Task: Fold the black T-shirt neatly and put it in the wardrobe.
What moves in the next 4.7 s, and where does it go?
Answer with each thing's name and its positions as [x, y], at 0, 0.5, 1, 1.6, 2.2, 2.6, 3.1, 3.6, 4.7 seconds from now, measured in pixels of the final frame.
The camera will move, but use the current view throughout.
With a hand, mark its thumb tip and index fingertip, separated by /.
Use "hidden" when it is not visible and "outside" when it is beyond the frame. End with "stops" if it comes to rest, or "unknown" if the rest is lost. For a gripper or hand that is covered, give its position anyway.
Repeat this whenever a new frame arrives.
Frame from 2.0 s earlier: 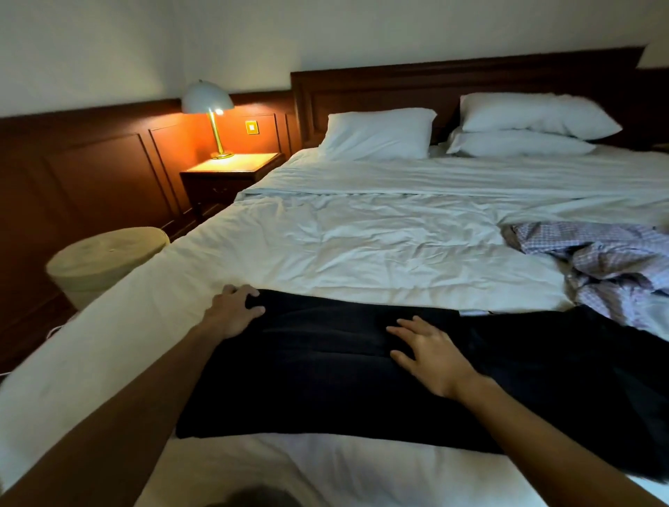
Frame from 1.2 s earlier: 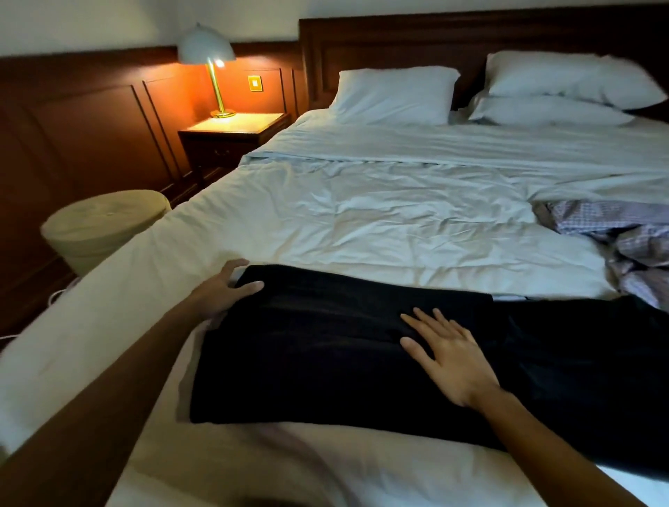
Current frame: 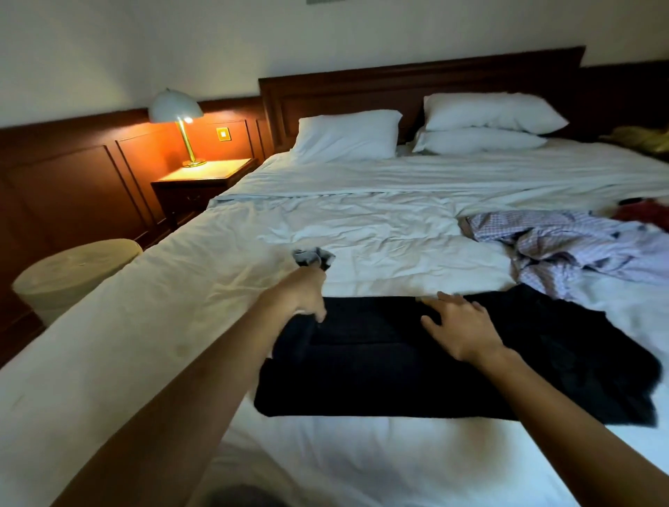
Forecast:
black polo T-shirt with grey collar: [439, 361] [468, 362] [471, 357] [455, 364] [452, 358] [466, 357] [450, 357] [440, 357] [355, 360]
left hand: [324, 322]/[318, 283] [378, 329]/[369, 309] [343, 331]/[333, 312] [340, 313]/[333, 294] [331, 352]/[325, 326] [356, 343]/[344, 320] [380, 334]/[375, 314] [379, 331]/[376, 314] [294, 320]/[292, 324]
right hand: [422, 316]/[424, 296] [456, 337]/[453, 317] [414, 354]/[414, 355] [369, 315]/[382, 294] [377, 365]/[378, 333] [404, 348]/[393, 335] [537, 305]/[565, 305] [514, 327]/[516, 305] [382, 316]/[374, 308]

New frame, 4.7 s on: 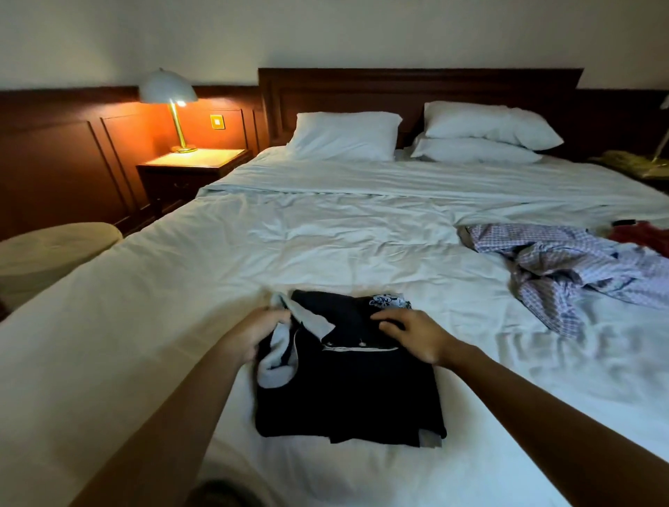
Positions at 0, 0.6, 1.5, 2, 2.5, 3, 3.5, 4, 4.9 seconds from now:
black polo T-shirt with grey collar: [350, 371] [347, 374] [414, 394] [447, 389] [450, 388] [454, 391] [452, 386] [451, 391] [444, 387]
left hand: [288, 325]/[285, 329] [296, 346]/[303, 331] [351, 365]/[344, 357] [386, 336]/[368, 347] [377, 348]/[362, 357] [379, 370]/[371, 375] [374, 363]/[370, 366] [388, 405]/[385, 397] [365, 335]/[371, 343]
right hand: [382, 325]/[372, 316] [405, 311]/[412, 282] [451, 344]/[462, 333] [515, 350]/[539, 375] [520, 353]/[538, 387] [532, 396]/[569, 423] [542, 381]/[564, 409] [530, 414]/[571, 442] [515, 351]/[519, 377]

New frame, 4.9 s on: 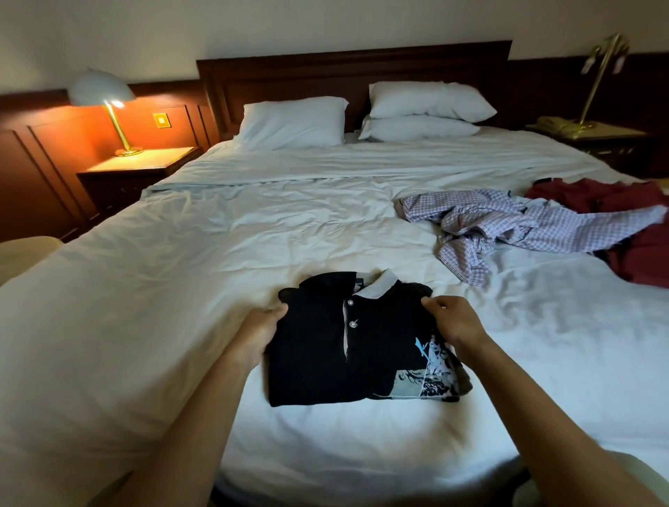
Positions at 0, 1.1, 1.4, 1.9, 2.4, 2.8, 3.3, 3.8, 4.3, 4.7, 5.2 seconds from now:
black polo T-shirt with grey collar: [362, 341] [362, 351] [360, 353] [361, 349] [362, 352] [363, 353] [366, 364] [365, 362] [363, 356] [361, 346] [362, 343]
left hand: [289, 305]/[296, 312] [318, 290]/[322, 255] [331, 301]/[339, 290] [307, 304]/[318, 304] [328, 302]/[333, 291] [318, 295]/[308, 288] [326, 281]/[318, 272] [324, 279]/[318, 278] [313, 264]/[305, 272] [308, 307]/[292, 297] [309, 323]/[292, 308]
right hand: [421, 300]/[425, 322] [390, 279]/[388, 261] [381, 295]/[380, 279] [379, 295]/[378, 281] [363, 293]/[358, 289] [360, 297]/[366, 292] [364, 283]/[371, 279] [365, 272]/[379, 277] [392, 259]/[394, 266] [405, 309]/[433, 327] [414, 352]/[439, 356]

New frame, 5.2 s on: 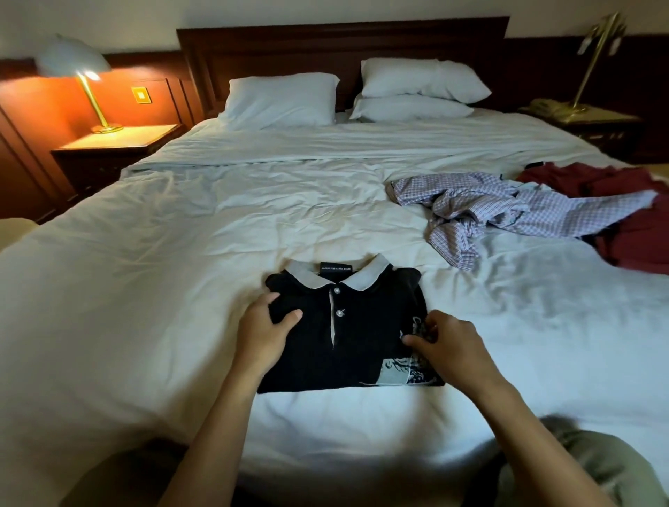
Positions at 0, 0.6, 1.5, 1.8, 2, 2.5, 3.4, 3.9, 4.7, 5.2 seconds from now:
black polo T-shirt with grey collar: [350, 329] [346, 329] [353, 331] [354, 330] [355, 326] [351, 330] [346, 327] [348, 330] [347, 334] outside
left hand: [296, 310]/[278, 294] [276, 327]/[264, 316] [314, 295]/[306, 284] [314, 295]/[306, 284] [314, 295]/[306, 284] [312, 294]/[305, 282] [301, 326]/[269, 319] [285, 317]/[260, 277] [306, 279]/[306, 275] outside
right hand: [403, 338]/[427, 342] [425, 330]/[449, 348] [406, 271]/[412, 259] [397, 261]/[404, 269] [401, 253]/[403, 247] [394, 298]/[409, 285] [416, 345]/[451, 365] [427, 280]/[440, 281] [373, 272]/[373, 271] outside

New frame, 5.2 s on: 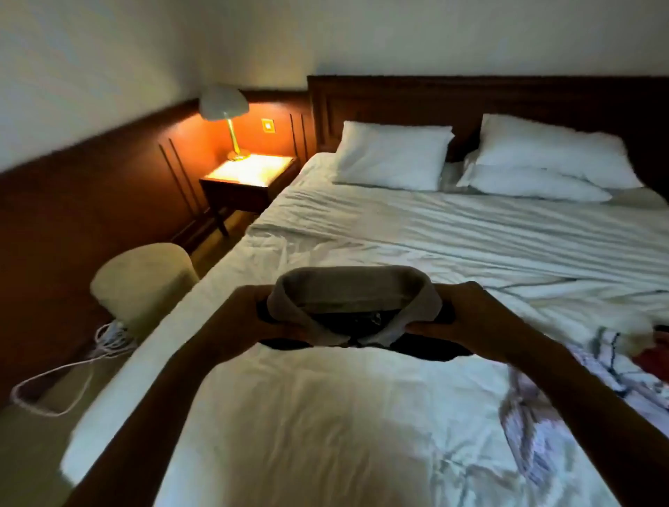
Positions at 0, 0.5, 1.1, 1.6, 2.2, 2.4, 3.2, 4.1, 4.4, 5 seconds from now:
black polo T-shirt with grey collar: [358, 326] outside hidden hidden hidden hidden hidden hidden hidden hidden
left hand: [307, 327]/[307, 316] outside unknown
right hand: [410, 329]/[408, 310] outside unknown

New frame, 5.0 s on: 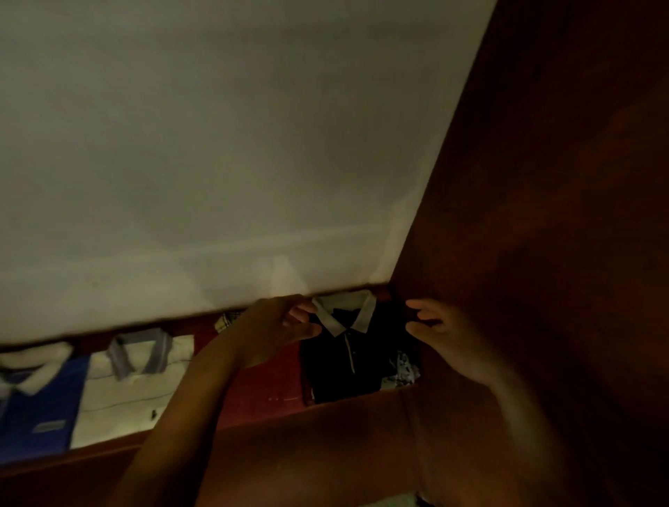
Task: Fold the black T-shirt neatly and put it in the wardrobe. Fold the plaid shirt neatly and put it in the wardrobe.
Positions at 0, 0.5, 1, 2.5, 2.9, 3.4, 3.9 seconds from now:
left hand: [315, 328]/[318, 312] outside unknown
right hand: [407, 323]/[405, 301] outside unknown

